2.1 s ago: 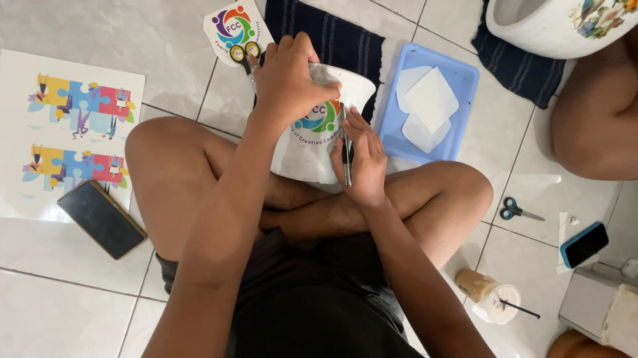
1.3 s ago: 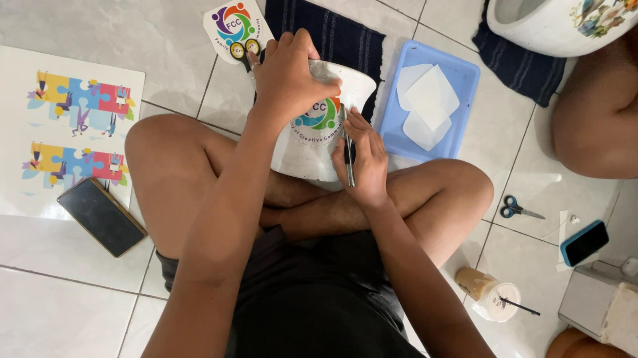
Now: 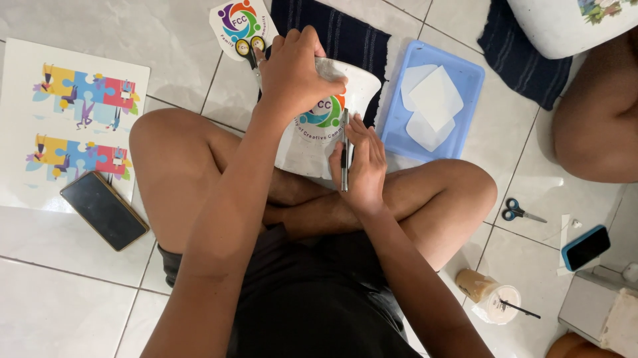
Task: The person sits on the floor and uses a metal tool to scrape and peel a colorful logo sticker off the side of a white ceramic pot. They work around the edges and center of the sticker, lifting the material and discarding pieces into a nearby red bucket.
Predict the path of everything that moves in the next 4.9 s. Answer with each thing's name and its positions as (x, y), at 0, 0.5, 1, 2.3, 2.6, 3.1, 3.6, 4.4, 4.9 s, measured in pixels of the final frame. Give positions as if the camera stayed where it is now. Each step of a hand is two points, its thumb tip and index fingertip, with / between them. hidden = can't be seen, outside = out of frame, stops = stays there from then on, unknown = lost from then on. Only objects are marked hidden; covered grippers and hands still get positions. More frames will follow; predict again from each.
metal utility knife: (345, 150) (342, 151) (340, 152) (336, 154) (336, 154) (336, 152) (334, 152) (396, 117) (373, 121)
right hand: (341, 143)/(346, 132) (339, 145)/(345, 133) (337, 145)/(345, 134) (334, 147)/(342, 137) (335, 147)/(342, 136) (334, 146)/(341, 136) (333, 147)/(339, 136) (385, 108)/(387, 99) (365, 118)/(366, 103)

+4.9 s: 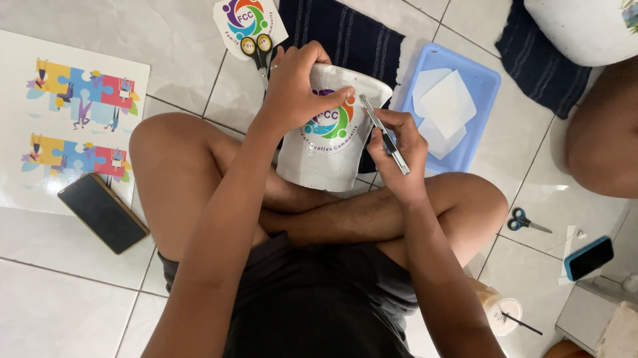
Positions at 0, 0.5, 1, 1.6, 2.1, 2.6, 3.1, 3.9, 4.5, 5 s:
metal utility knife: (385, 135) (387, 136) (390, 138) (402, 131) (404, 123) (403, 126) (405, 130) (399, 130) stops
right hand: (377, 132)/(379, 115) (380, 133)/(381, 116) (382, 134)/(383, 117) (391, 119)/(385, 120) (394, 111)/(387, 111) (389, 114)/(386, 115) (391, 120)/(387, 122) (386, 120)/(384, 128) stops

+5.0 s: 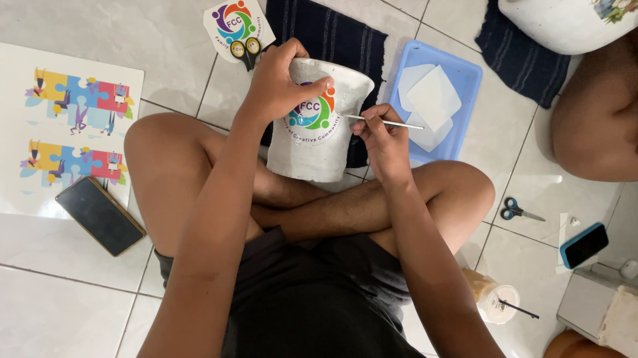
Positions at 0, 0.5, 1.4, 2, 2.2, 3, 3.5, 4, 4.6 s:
white ceramic pot with colorful logo: (313, 120) (314, 119) (318, 121) (327, 128) (326, 128) (325, 129) (325, 123) stops
metal utility knife: (383, 121) (383, 123) (389, 134) (394, 130) (397, 130) (395, 128) (392, 121) (394, 118) (388, 120)
left hand: (329, 82)/(302, 71) (330, 82)/(303, 71) (332, 82)/(305, 71) (344, 93)/(322, 67) (342, 89)/(326, 65) (335, 89)/(324, 64) (339, 83)/(326, 63) (338, 82)/(325, 63) (346, 104)/(355, 101)
right hand: (369, 113)/(365, 118) (369, 114)/(366, 119) (378, 123)/(377, 128) (385, 120)/(382, 122) (389, 120)/(386, 121) (385, 113)/(385, 122) (388, 108)/(385, 118) (392, 104)/(386, 113) (387, 111)/(381, 119)

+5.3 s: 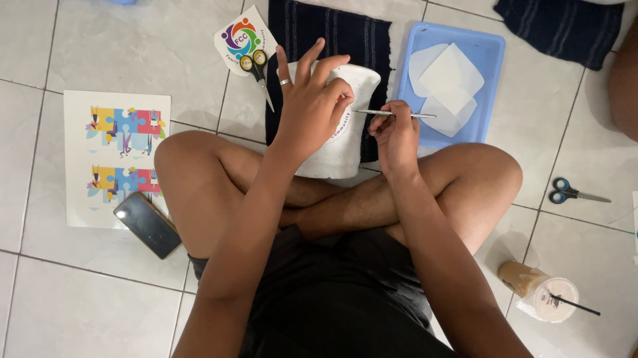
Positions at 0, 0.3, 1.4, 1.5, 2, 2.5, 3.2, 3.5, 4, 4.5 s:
left hand: (351, 92)/(344, 99) (350, 97)/(343, 103) (345, 106)/(344, 111) (346, 104)/(345, 108) (344, 103)/(343, 104) (337, 115)/(337, 115) (355, 79)/(354, 85) (342, 107)/(345, 111) (325, 137)/(333, 121) (330, 144)/(333, 125)
right hand: (392, 106)/(385, 114) (392, 106)/(384, 113) (394, 112)/(382, 118) (393, 111)/(382, 118) (390, 109)/(380, 115) (389, 108)/(379, 114) (405, 107)/(399, 114) (412, 93)/(396, 104) (396, 102)/(389, 110) (375, 99)/(376, 118)

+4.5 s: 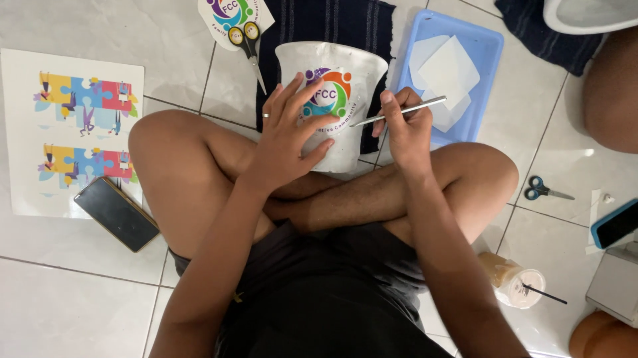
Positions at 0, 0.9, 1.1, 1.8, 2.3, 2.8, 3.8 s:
metal utility knife: (398, 112) (400, 76) (400, 74) (403, 74) (403, 76) (392, 98) (456, 89)
left hand: (336, 138)/(342, 118) (330, 129)/(338, 117) (330, 129)/(338, 117) (330, 130)/(340, 116) (333, 128)/(337, 123) (337, 136)/(334, 122) (348, 150)/(331, 125)
right hand: (387, 93)/(384, 112) (370, 73)/(388, 78) (370, 72)/(389, 77) (373, 71)/(392, 79) (373, 73)/(391, 80) (366, 96)/(382, 100) (445, 77)/(438, 85)

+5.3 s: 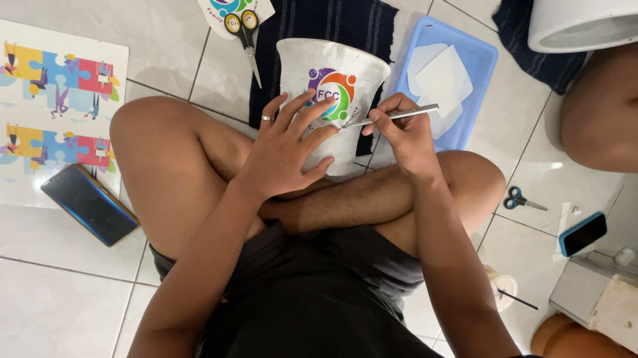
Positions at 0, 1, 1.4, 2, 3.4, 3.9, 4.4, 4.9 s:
metal utility knife: (392, 116) (389, 104) (390, 99) (393, 87) (396, 72) (400, 70) (397, 75) (408, 73)
right hand: (370, 111)/(374, 115) (377, 97)/(375, 100) (378, 94)/(376, 98) (374, 89)/(376, 94) (378, 74)/(382, 77) (386, 69)/(388, 76) (382, 75)/(385, 81) (391, 69)/(394, 77)

